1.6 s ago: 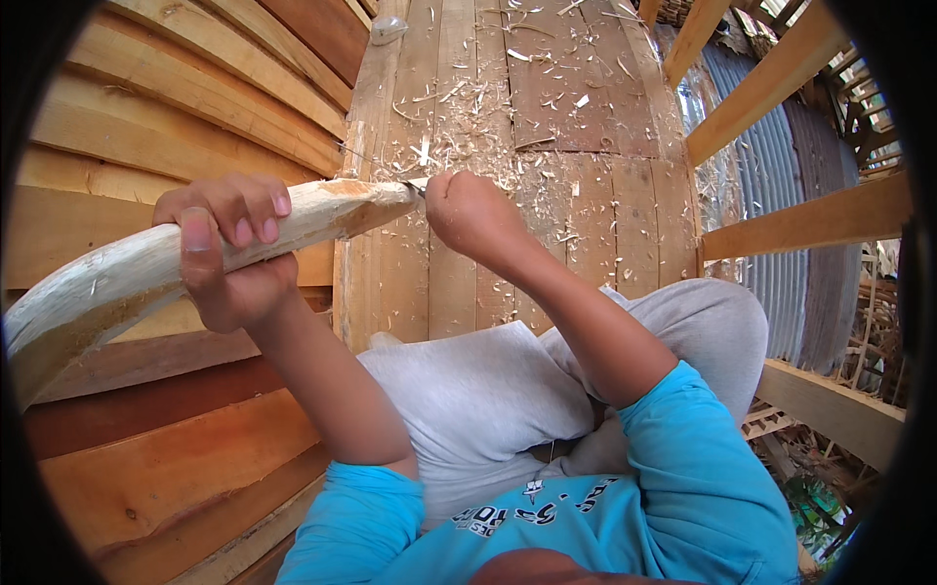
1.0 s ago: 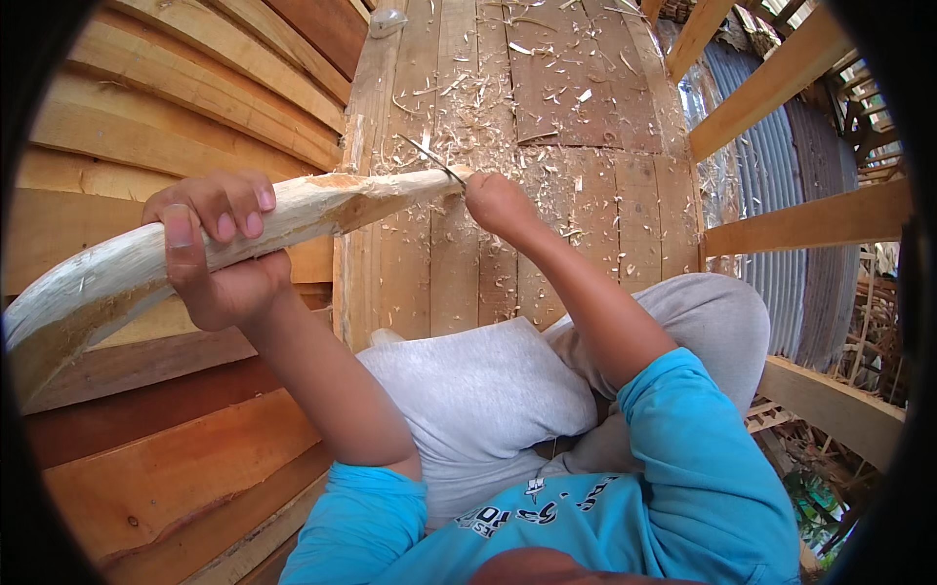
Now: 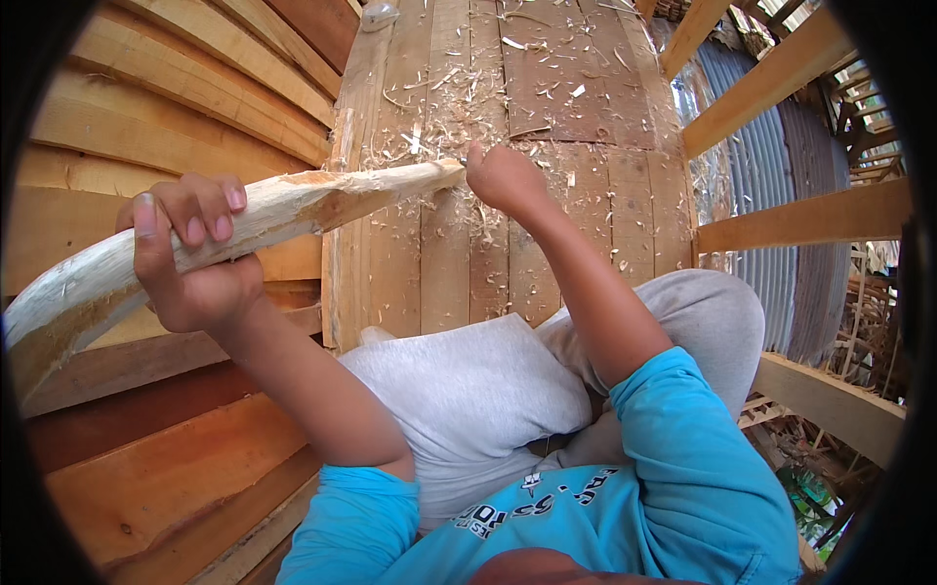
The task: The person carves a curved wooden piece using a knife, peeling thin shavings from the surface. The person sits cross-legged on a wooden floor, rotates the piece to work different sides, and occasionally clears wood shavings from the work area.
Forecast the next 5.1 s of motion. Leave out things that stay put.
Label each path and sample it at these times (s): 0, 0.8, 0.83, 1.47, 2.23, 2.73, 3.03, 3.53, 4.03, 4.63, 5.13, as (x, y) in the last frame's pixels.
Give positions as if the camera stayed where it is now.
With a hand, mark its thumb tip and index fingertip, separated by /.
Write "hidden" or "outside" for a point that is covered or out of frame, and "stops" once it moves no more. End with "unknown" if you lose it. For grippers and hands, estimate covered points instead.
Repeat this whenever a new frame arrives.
curved wooden piece: (212, 246) (203, 243) (203, 245) (202, 250) (190, 261) (187, 265) (190, 260) (190, 259) (191, 259) (193, 232) (162, 185)
carving knife: (463, 162) (531, 172) (532, 165) (501, 219) (454, 204) (442, 227) (417, 244) (448, 215) (444, 174) (426, 176) (420, 172)
left hand: (140, 214)/(168, 241) (109, 237)/(132, 261) (108, 240)/(131, 262) (107, 243)/(130, 274) (92, 268)/(118, 292) (92, 270)/(115, 291) (92, 270)/(117, 293) (90, 269)/(120, 290) (91, 271)/(118, 295) (140, 179)/(157, 207) (186, 167)/(150, 146)
right hand: (480, 155)/(491, 173) (552, 180)/(546, 165) (553, 174)/(547, 158) (527, 210)/(515, 195) (475, 213)/(469, 202) (465, 222)/(457, 213) (440, 237)/(437, 230) (473, 209)/(470, 200) (470, 184)/(472, 181) (424, 179)/(438, 191) (423, 176)/(429, 195)

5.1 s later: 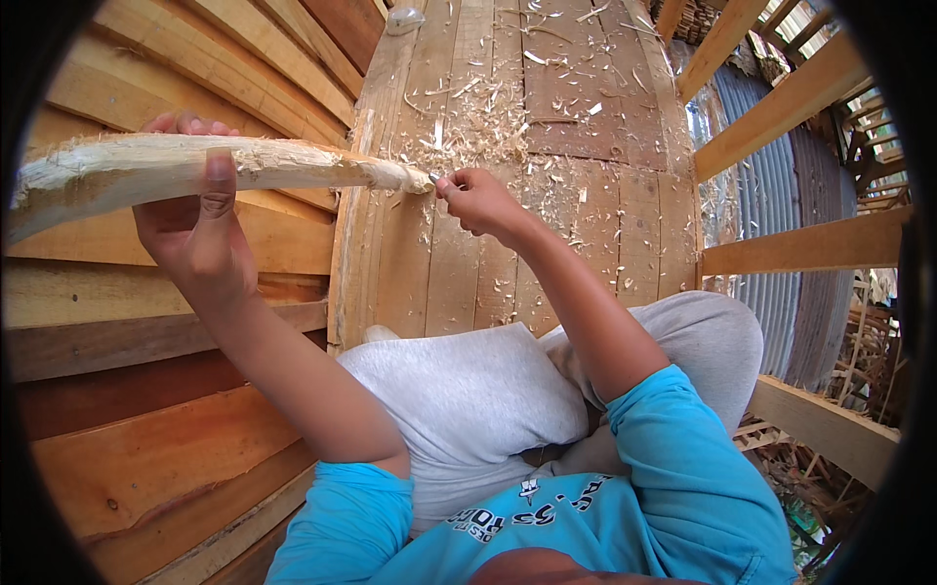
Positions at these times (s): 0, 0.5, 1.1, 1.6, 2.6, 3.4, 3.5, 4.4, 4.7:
curved wooden piece: (187, 165) (199, 199) (203, 202) (213, 202) (197, 214) (183, 213) (181, 222) (184, 232) (180, 243)
carving knife: (435, 178) (426, 173) (446, 184) (430, 182) (427, 182) (450, 184) (420, 186) (461, 172) (452, 184)
left hand: (213, 150)/(178, 126) (245, 142)/(197, 150) (245, 159)/(205, 154) (269, 153)/(223, 149) (239, 177)/(203, 165) (218, 181)/(186, 177) (214, 189)/(183, 184) (219, 202)/(188, 197) (212, 220)/(179, 212)
right hand: (438, 182)/(442, 201) (449, 176)/(452, 213) (463, 176)/(463, 209) (462, 168)/(462, 205) (448, 182)/(463, 211) (452, 196)/(470, 215) (436, 196)/(455, 214) (471, 189)/(479, 196) (466, 192)/(469, 211)

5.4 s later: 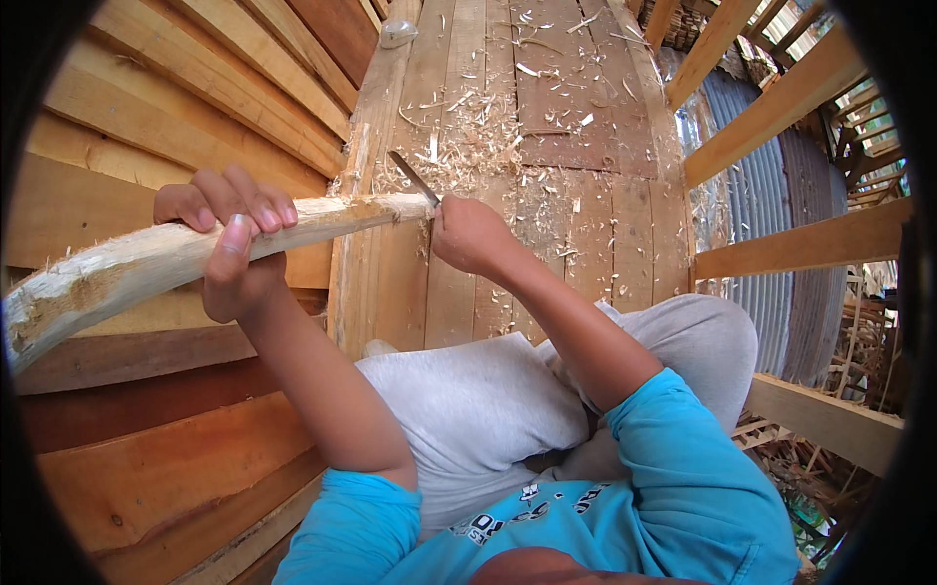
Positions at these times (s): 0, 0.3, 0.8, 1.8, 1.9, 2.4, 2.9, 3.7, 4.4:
curved wooden piece: (193, 249) (186, 247) (191, 230) (321, 202) (300, 211) (327, 202) (280, 211) (246, 225) (240, 227)
carving knife: (426, 189) (417, 206) (450, 203) (447, 201) (398, 196) (446, 199) (472, 202) (438, 201) (440, 198)
left hand: (236, 228)/(200, 218) (219, 222)/(187, 204) (221, 195)/(219, 197) (221, 194)/(213, 190) (215, 200)/(209, 202) (232, 183)/(220, 185) (221, 205)/(201, 193) (216, 189)/(193, 195) (213, 189)/(193, 204)
right hand: (442, 216)/(452, 223) (426, 223)/(436, 226) (467, 203)/(470, 224) (465, 212)/(469, 227) (429, 208)/(434, 222) (463, 204)/(466, 215) (484, 205)/(492, 224) (454, 202)/(459, 224) (457, 189)/(466, 223)

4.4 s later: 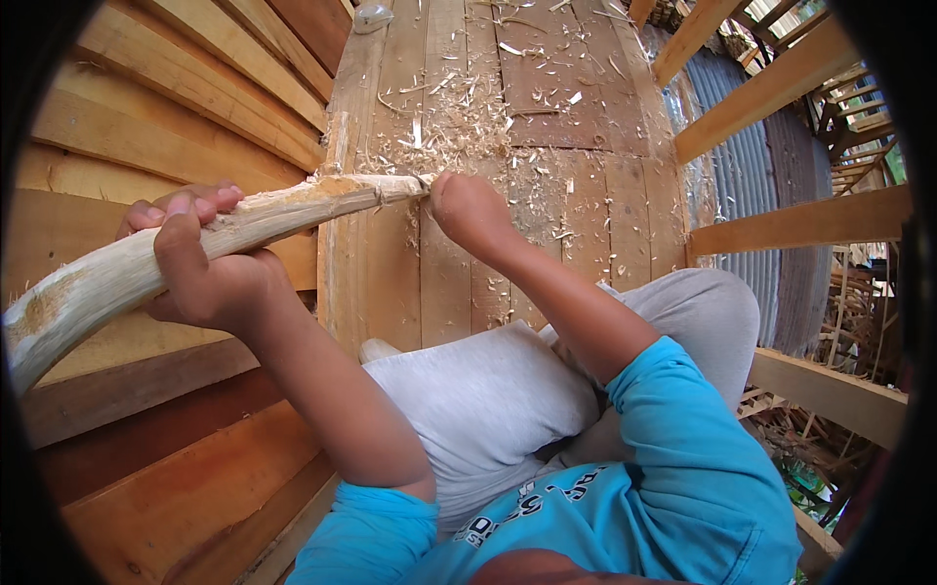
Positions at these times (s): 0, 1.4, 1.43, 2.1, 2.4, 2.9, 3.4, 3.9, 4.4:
curved wooden piece: (214, 237) (156, 249) (156, 243) (198, 232) (206, 232) stops
carving knife: (425, 184) (424, 180) (440, 181) (429, 178) (445, 154) (428, 162) stops
right hand: (442, 173)/(454, 208) (432, 188)/(447, 207) (435, 186)/(450, 206) (439, 186)/(460, 193) (455, 166)/(467, 172) (438, 173)/(451, 201) (430, 171)/(456, 197) (434, 167)/(453, 189) (441, 164)/(458, 189)

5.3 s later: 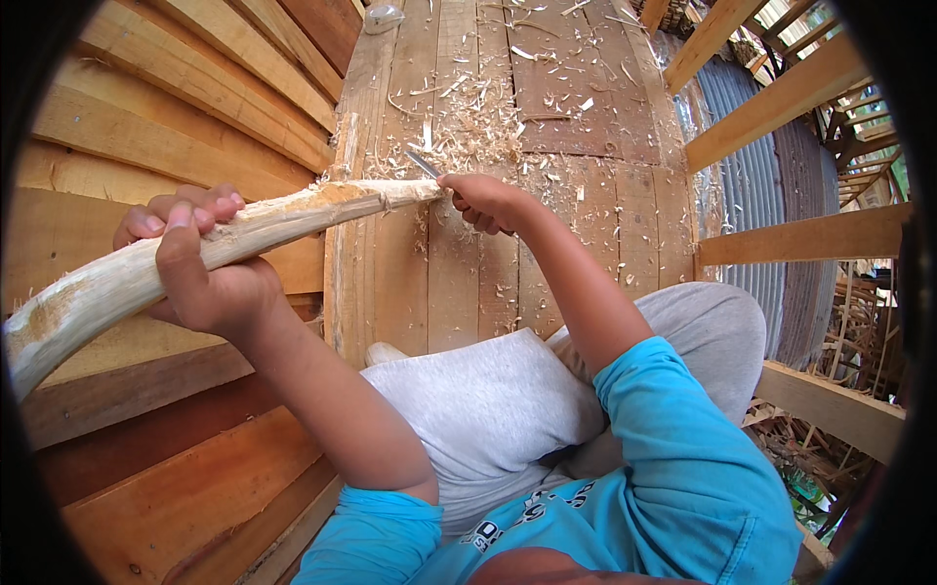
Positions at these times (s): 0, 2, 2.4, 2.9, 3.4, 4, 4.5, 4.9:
curved wooden piece: (217, 243) (221, 237) (172, 239) (174, 243) (182, 244) (166, 255) (135, 268) (127, 248)
carving knife: (432, 171) (413, 175) (385, 177) (365, 169) (372, 158) (388, 170) (452, 115) (422, 169)
left hand: (181, 214)/(157, 224) (187, 208)/(210, 221) (203, 170)/(208, 200) (214, 171)/(219, 208) (237, 192)/(236, 216) (202, 195)/(208, 218) (185, 201)/(192, 221) (212, 177)/(214, 191)
right hand: (442, 182)/(469, 203) (437, 168)/(438, 209) (423, 173)/(427, 210) (421, 168)/(423, 210) (422, 162)/(424, 204) (429, 167)/(437, 199) (481, 117)/(490, 127) (449, 162)/(450, 193)

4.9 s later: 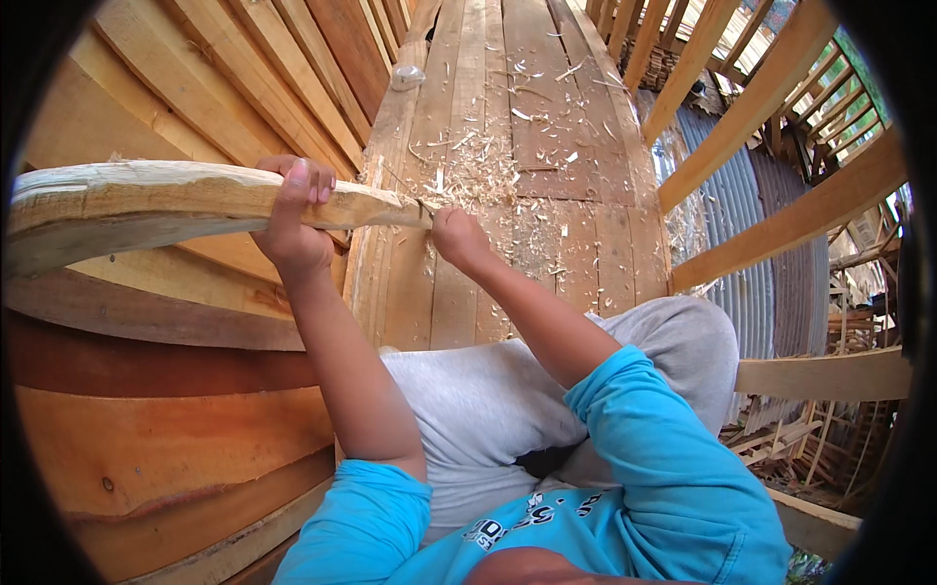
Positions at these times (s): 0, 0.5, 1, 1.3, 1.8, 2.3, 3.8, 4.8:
curved wooden piece: (220, 197) (189, 219) (197, 212) (197, 216) (204, 211) (208, 209) (214, 224) (234, 229)
carving knife: (425, 208) (396, 207) (391, 158) (408, 207) (424, 184) (405, 193) (403, 208) (377, 206)
left hand: (298, 166)/(293, 178) (260, 178)/(256, 191) (278, 175)/(276, 190) (276, 177)/(273, 196) (281, 174)/(277, 185) (289, 173)/(283, 186) (257, 187)/(257, 198) (269, 212)/(265, 211)
right hand: (446, 202)/(446, 229) (411, 200)/(429, 220) (413, 162)/(417, 195) (424, 204)/(435, 221) (435, 191)/(446, 206) (411, 203)/(432, 231) (411, 229)/(424, 250) (400, 220)/(412, 240)

